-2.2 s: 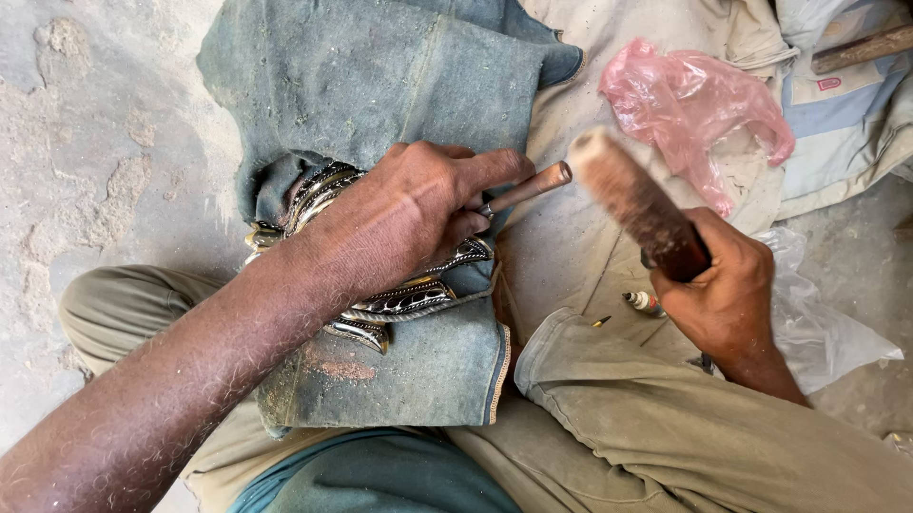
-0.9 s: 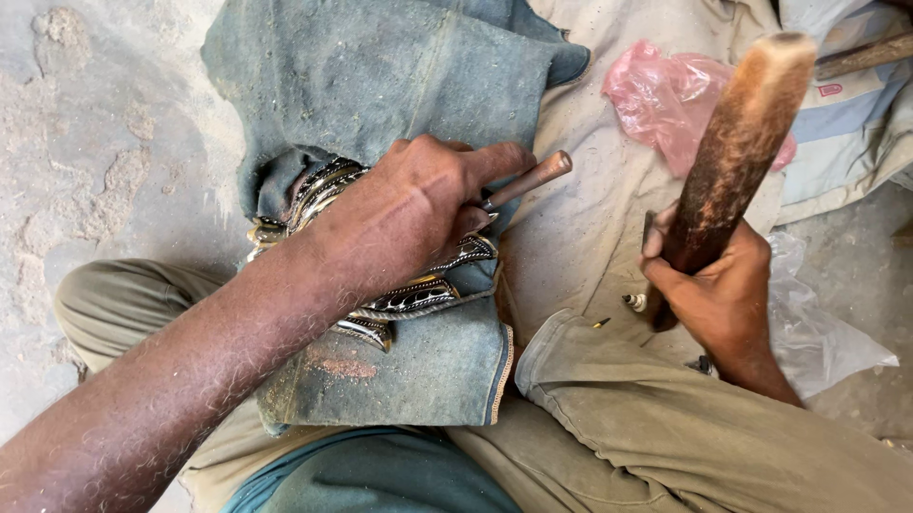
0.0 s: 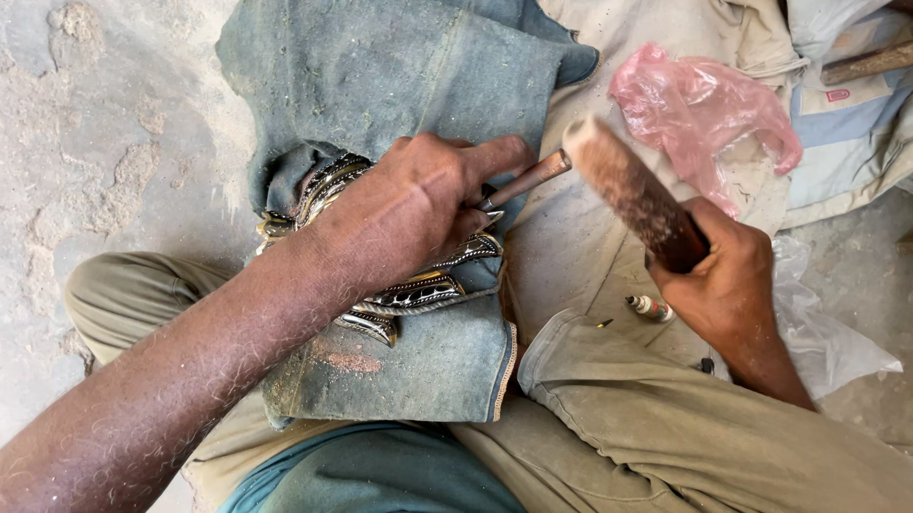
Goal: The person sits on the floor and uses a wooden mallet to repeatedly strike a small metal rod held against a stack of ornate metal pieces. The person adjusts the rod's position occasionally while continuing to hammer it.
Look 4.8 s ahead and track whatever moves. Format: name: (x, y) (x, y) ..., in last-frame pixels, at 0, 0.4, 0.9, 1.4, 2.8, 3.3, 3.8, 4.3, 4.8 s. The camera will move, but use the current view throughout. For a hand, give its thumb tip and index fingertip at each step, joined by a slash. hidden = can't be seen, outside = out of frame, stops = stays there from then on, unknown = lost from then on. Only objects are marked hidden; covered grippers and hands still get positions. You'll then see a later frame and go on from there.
wooden mallet stick: (639, 200) (733, 195) (787, 202) (684, 245) (688, 233) (780, 204) (660, 230) (658, 235) (786, 202)
small rod-shaped chisel: (526, 181) (520, 162) (539, 209) (539, 231) (546, 222) (547, 212) (541, 215) (533, 230) (505, 198)
left hand: (481, 219)/(524, 154) (477, 202)/(517, 150) (502, 249)/(534, 204) (508, 251)/(565, 212) (498, 254)/(548, 210) (500, 244)/(545, 200) (504, 247)/(544, 203) (491, 244)/(546, 217) (471, 245)/(492, 203)
right hand: (652, 255)/(663, 234) (646, 250)/(668, 231) (664, 275)/(685, 259) (675, 265)/(692, 256) (670, 283)/(671, 255) (680, 274)/(691, 263) (673, 282)/(676, 256) (678, 274)/(688, 255) (668, 261)/(685, 261)

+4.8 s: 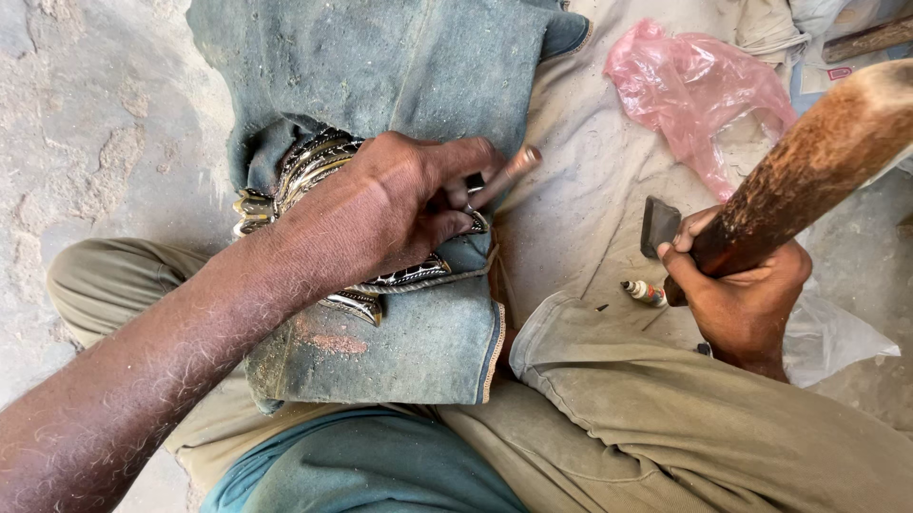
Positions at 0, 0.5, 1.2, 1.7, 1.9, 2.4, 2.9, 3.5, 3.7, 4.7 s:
wooden mallet stick: (792, 185) (723, 193) (704, 188) (754, 170) (756, 174) (641, 200) (723, 175) (642, 194) (709, 181) (754, 178)
small rod-shaped chisel: (501, 180) (496, 177) (505, 198) (518, 200) (519, 201) (516, 195) (513, 204) (515, 199) (512, 198) (513, 191)
left hand: (467, 229)/(487, 184) (469, 217)/(487, 175) (471, 228)/(509, 179) (479, 236)/(552, 181) (475, 233)/(528, 177) (467, 234)/(517, 178) (467, 239)/(548, 181) (463, 234)/(508, 183) (467, 231)/(513, 182) (461, 212)/(517, 168)
right hand: (670, 247)/(687, 247) (680, 229)/(699, 218) (673, 230)/(690, 214) (664, 236)/(679, 228) (660, 240)/(675, 231) (652, 249)/(664, 229) (643, 245)/(654, 232) (647, 247)/(657, 229) (647, 239)/(664, 230) (642, 239)/(659, 232)

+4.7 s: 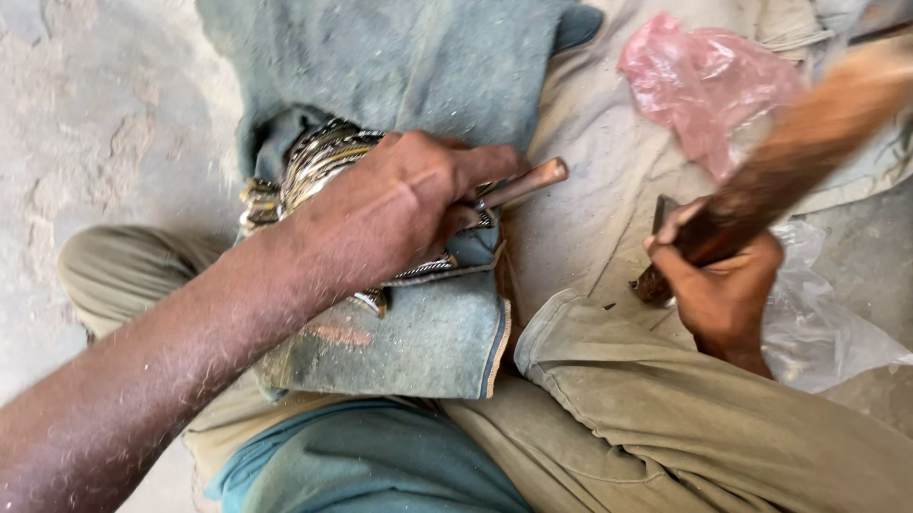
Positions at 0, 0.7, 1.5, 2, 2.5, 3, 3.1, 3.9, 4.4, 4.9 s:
wooden mallet stick: (773, 174) (659, 182) (648, 180) (699, 192) (717, 163) (766, 141) (706, 162) (620, 194) (691, 163) (623, 194)
small rod-shaped chisel: (522, 184) (515, 182) (509, 174) (505, 141) (490, 162) (486, 169) (487, 183) (490, 191) (488, 186) (496, 187)
left hand: (468, 205)/(526, 160) (472, 213)/(518, 156) (477, 193)/(522, 152) (475, 189)/(508, 138) (446, 214)/(472, 176) (434, 215)/(485, 168) (439, 222)/(501, 164) (429, 226)/(496, 173) (439, 225)/(508, 169) (435, 214)/(497, 167)
right hand: (654, 235)/(671, 228) (652, 245)/(663, 215) (644, 246)/(655, 224) (623, 262)/(643, 236) (646, 240)/(658, 216) (662, 215)/(674, 210) (645, 215)/(663, 199) (631, 231)/(636, 208) (625, 232)/(637, 214) (635, 231)/(639, 211)

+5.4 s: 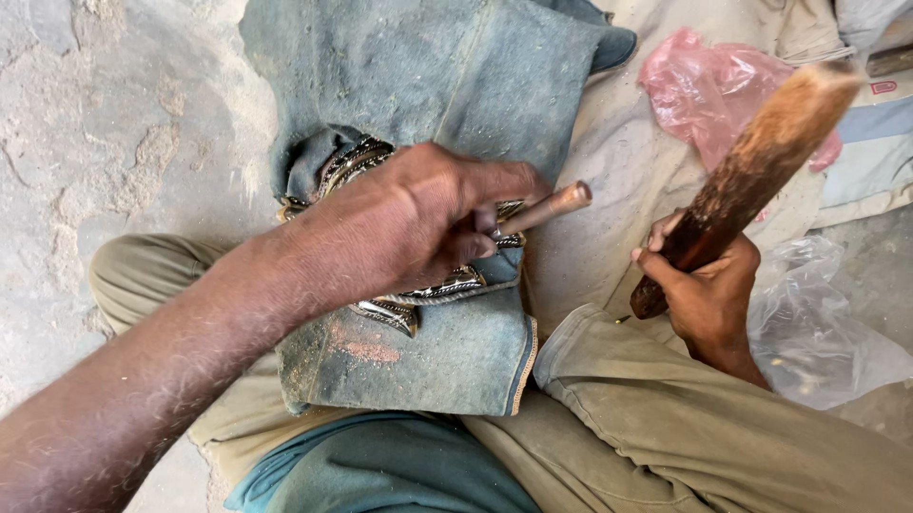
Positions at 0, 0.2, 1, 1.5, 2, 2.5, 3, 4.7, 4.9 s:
wooden mallet stick: (742, 185) (738, 196) (659, 221) (788, 185) (772, 197) (707, 193) (646, 222) hidden outside
small rod-shaped chisel: (542, 211) (536, 204) (538, 224) (473, 186) (491, 210) (484, 229) (492, 229) (442, 175) (458, 184)
left hand: (489, 234)/(552, 192) (491, 242)/(543, 189) (493, 256)/(571, 206) (434, 241)/(480, 180) (439, 247)/(489, 191) (447, 262)/(500, 201) (448, 265)/(518, 209) (406, 226)/(441, 165) (417, 229)/(461, 172)
right hand: (639, 253)/(658, 240) (649, 259)/(670, 237) (656, 250)/(675, 235) (695, 218)/(730, 205) (640, 259)/(665, 231) (648, 237)/(660, 227) (652, 251)/(661, 227) unknown

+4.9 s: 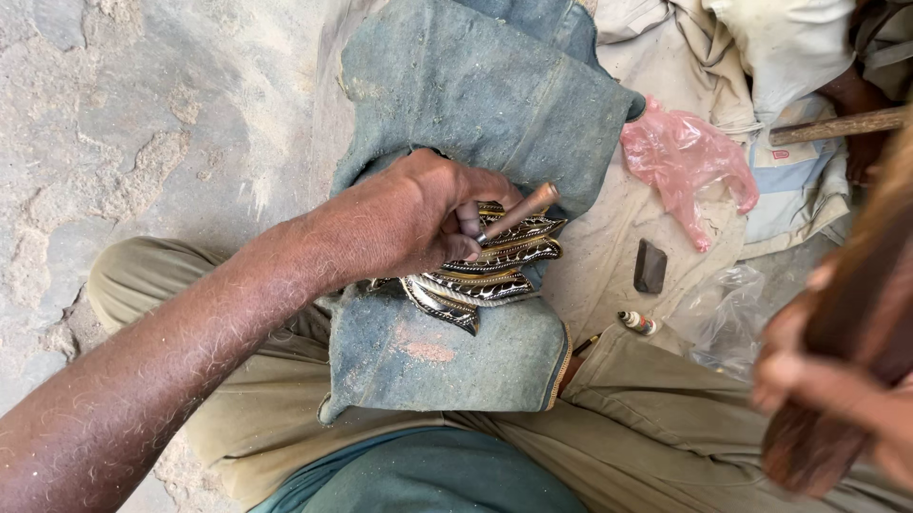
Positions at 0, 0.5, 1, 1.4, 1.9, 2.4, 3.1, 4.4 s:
wooden mallet stick: (856, 321) (672, 306) (707, 304) (686, 329) (768, 323) (638, 331) (761, 347) (679, 346)
small rod-shaped chisel: (515, 214) (524, 229) (525, 229) (527, 233) (529, 239) (531, 239) (531, 245) (531, 238)
left hand: (474, 250)/(519, 204) (473, 256)/(530, 217) (467, 257)/(532, 214) (472, 261)/(545, 218) (475, 269)/(543, 226) (475, 266)/(546, 219) (475, 272)/(546, 227) (483, 265)/(541, 233)
right hand: (786, 367)/(813, 308) (663, 412)/(682, 362) (663, 408)/(683, 372) (648, 426)/(666, 373) (656, 402)/(686, 365) (643, 435)/(666, 392) (647, 422)/(674, 382) (617, 433)/(641, 393)

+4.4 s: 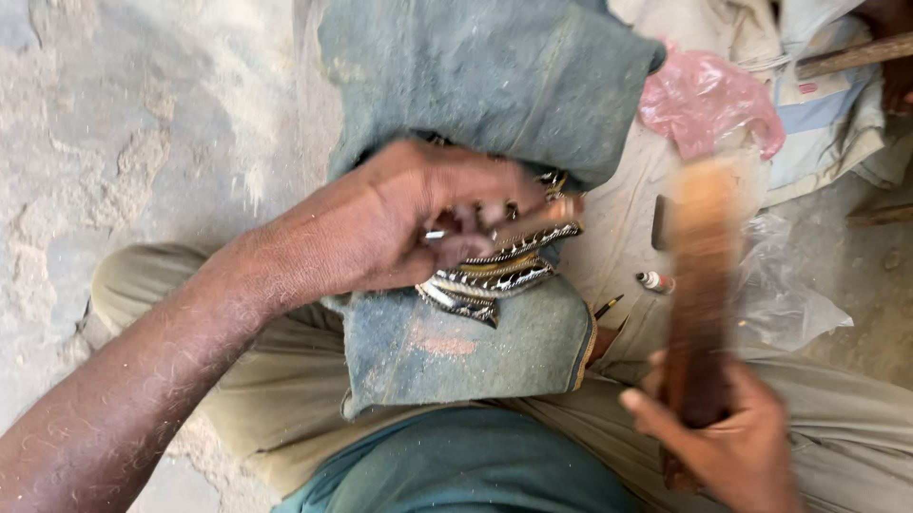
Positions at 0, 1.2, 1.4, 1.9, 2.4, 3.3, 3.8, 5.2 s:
wooden mallet stick: (699, 313) (740, 341) (680, 338) (633, 340) (632, 337) (742, 338) (709, 316) (642, 323)
small rod-shaped chisel: (531, 222) (551, 240) (550, 251) (547, 257) (547, 255) (568, 228) (548, 221) (554, 241)
left hand: (481, 256)/(541, 217) (488, 269)/(560, 230) (492, 277)/(564, 242) (492, 274)/(547, 252) (488, 264)/(553, 245) (502, 251)/(561, 219) (494, 258)/(561, 203) (499, 265)/(571, 228)
right hand: (638, 407)/(660, 364) (628, 420)/(676, 359) (603, 418)/(639, 364) (615, 413)/(647, 381) (608, 422)/(633, 385) (627, 403)/(655, 360) (637, 415)/(658, 359) (620, 421)/(648, 376)

